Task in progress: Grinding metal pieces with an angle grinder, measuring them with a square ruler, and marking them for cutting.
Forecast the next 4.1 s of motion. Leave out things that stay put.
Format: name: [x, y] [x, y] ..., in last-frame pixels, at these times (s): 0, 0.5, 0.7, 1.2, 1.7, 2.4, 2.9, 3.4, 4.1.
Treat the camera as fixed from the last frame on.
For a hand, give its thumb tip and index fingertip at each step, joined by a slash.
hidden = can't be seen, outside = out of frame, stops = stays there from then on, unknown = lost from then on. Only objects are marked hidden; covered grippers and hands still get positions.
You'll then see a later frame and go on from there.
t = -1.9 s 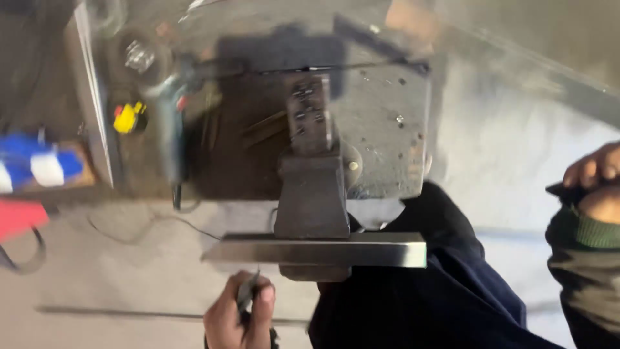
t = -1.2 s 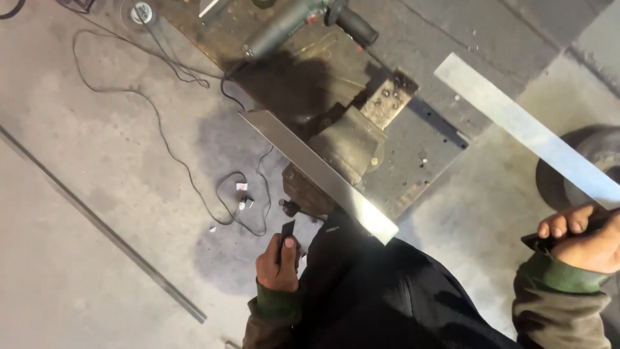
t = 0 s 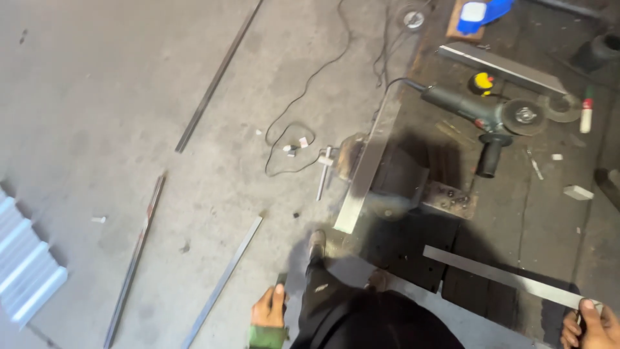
steel try square: [523, 284] [513, 273] [511, 275] [508, 275] [500, 296] [475, 262] stops
mitred rectangular steel tube: [369, 160] [369, 160] [369, 160] [369, 160] [369, 160] [369, 160] [368, 160] [392, 118] [354, 170]
small flat dark marking blade: [280, 286] [292, 262] [287, 253] [294, 216] [285, 190] [314, 170] [314, 153] [315, 120] [309, 157]
vise handle bar: [325, 174] [325, 174] [325, 174] [325, 174] [325, 174] [324, 177] [323, 176] [324, 169] [325, 154]
left hand: [280, 290]/[286, 301] [298, 261]/[292, 272] [295, 251]/[290, 255] [301, 215]/[297, 224] [291, 193]/[286, 196] [317, 171]/[322, 174] [319, 184]/[316, 199] [344, 137]/[325, 129] [325, 152]/[313, 166]
right hand: [590, 305]/[583, 308] [569, 287]/[567, 293] [565, 284]/[559, 289] [545, 296]/[572, 303] [537, 330]/[553, 326] [444, 266]/[435, 257] [350, 192]/[347, 203] [351, 195]/[357, 174] [343, 196]/[347, 191]

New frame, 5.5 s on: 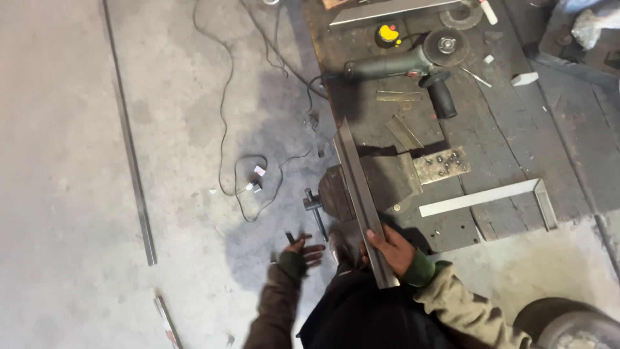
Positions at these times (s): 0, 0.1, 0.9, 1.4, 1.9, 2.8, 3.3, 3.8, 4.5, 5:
steel try square: [492, 195] [492, 195] [492, 195] [492, 195] [492, 195] [492, 195] [479, 187] [477, 195] [399, 322] [376, 269]
mitred rectangular steel tube: [363, 204] [360, 196] [357, 195] [362, 188] [360, 208] [354, 197] stops
small flat dark marking blade: [292, 240] [304, 236] [316, 261] [289, 215] [260, 165] hidden hidden hidden [458, 249] [437, 229]
left hand: [307, 242]/[314, 236] [316, 233]/[331, 233] [324, 257]/[335, 261] [328, 241]/[321, 236] [273, 173]/[271, 175] [446, 241]/[446, 221] unknown
right hand: [366, 226]/[363, 233] [366, 225]/[362, 229] [367, 228]/[359, 227] [368, 222]/[363, 226] [362, 282]/[366, 267] [334, 263]/[342, 252] [534, 194]/[556, 187] [532, 215]/[556, 208] [394, 254]/[403, 242] [356, 303]/[405, 332]

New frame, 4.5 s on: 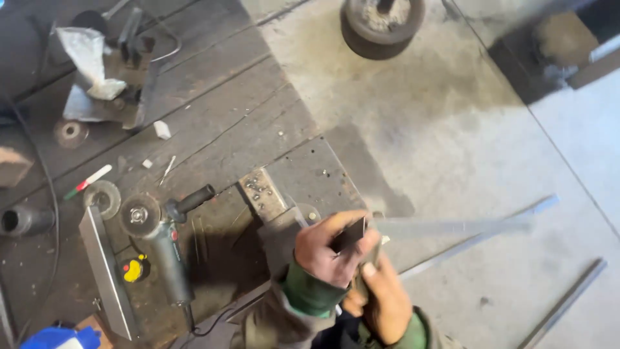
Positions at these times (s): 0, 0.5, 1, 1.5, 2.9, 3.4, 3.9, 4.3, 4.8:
steel try square: [426, 228] [383, 249] [378, 254] [379, 273] [355, 303] [355, 300] [355, 303] [353, 292] [357, 297]
small flat dark marking blade: [349, 236] [329, 216] [362, 216] [374, 218] [379, 224] [384, 221] [390, 201] [395, 232] [401, 269]
left hand: [375, 239]/[367, 219] [344, 217]/[345, 212] [373, 224]/[367, 220] [376, 225]/[381, 218] [376, 229]/[378, 226] [383, 229]/[379, 222] [386, 210]/[383, 205] [385, 247]/[387, 235] [383, 271]/[378, 255]
right hand: [368, 267]/[353, 255] [428, 299]/[438, 244] [390, 266]/[380, 270] [381, 262]/[369, 272] [372, 254]/[362, 258] [374, 256]/[366, 259] [373, 256]/[364, 258] [371, 250]/[371, 251] [382, 259]/[391, 251]

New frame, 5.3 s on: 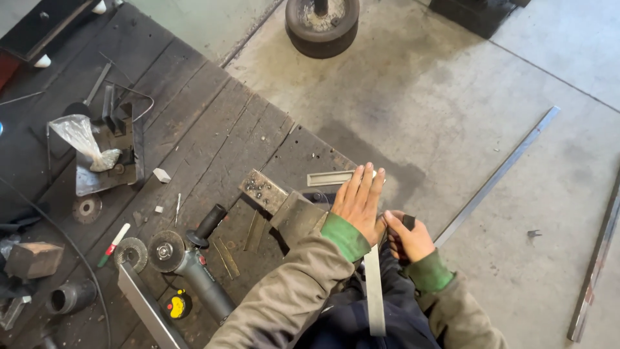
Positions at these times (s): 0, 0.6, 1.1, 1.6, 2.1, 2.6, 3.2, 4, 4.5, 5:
steel try square: [371, 252] [370, 236] [374, 216] [374, 195] [376, 203] [377, 211] [376, 214] [374, 215] [375, 219] [375, 220]
small flat dark marking blade: [407, 223] [390, 211] [392, 211] [398, 211] [407, 199] [399, 177] [382, 171] [380, 168] [384, 198] [380, 175]
left hand: [383, 217]/[382, 171] [364, 194]/[364, 163] [370, 171]/[371, 158] [369, 167]/[370, 158] [369, 171]/[370, 161] [368, 176]/[369, 162] [368, 176]/[369, 162] [365, 175]/[369, 161] [368, 178]/[371, 166] [369, 181]/[370, 168]
right hand: [388, 215]/[384, 218] [369, 214]/[370, 215] [370, 213]/[374, 214] [379, 219]/[387, 212] [407, 201]/[401, 192] [399, 185]/[399, 166] [384, 177]/[388, 162] [385, 173]/[389, 161] [387, 211]/[391, 197] [384, 187]/[387, 173]

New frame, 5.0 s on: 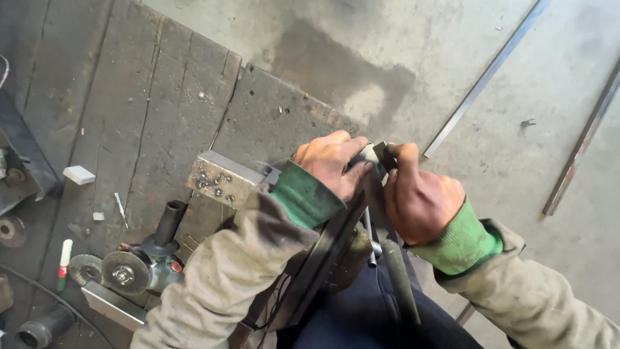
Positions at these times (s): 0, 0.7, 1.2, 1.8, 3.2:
small flat dark marking blade: [385, 157] [384, 162] [389, 151] [388, 153] [449, 195]
right hand: [391, 176]/[394, 153] [394, 189]/[391, 162] [396, 171]/[405, 154] [397, 171]/[396, 147] [452, 207]/[449, 191]

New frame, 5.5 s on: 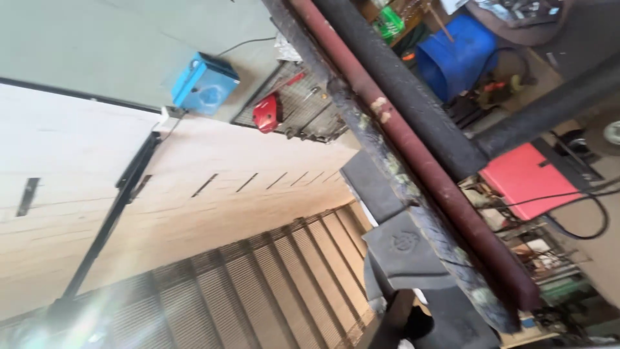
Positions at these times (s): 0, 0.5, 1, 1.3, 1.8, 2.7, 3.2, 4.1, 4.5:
steel try square: hidden hidden hidden outside outside outside outside outside [281, 187]
vise handle bar: outside outside outside outside outside outside outside outside [592, 327]

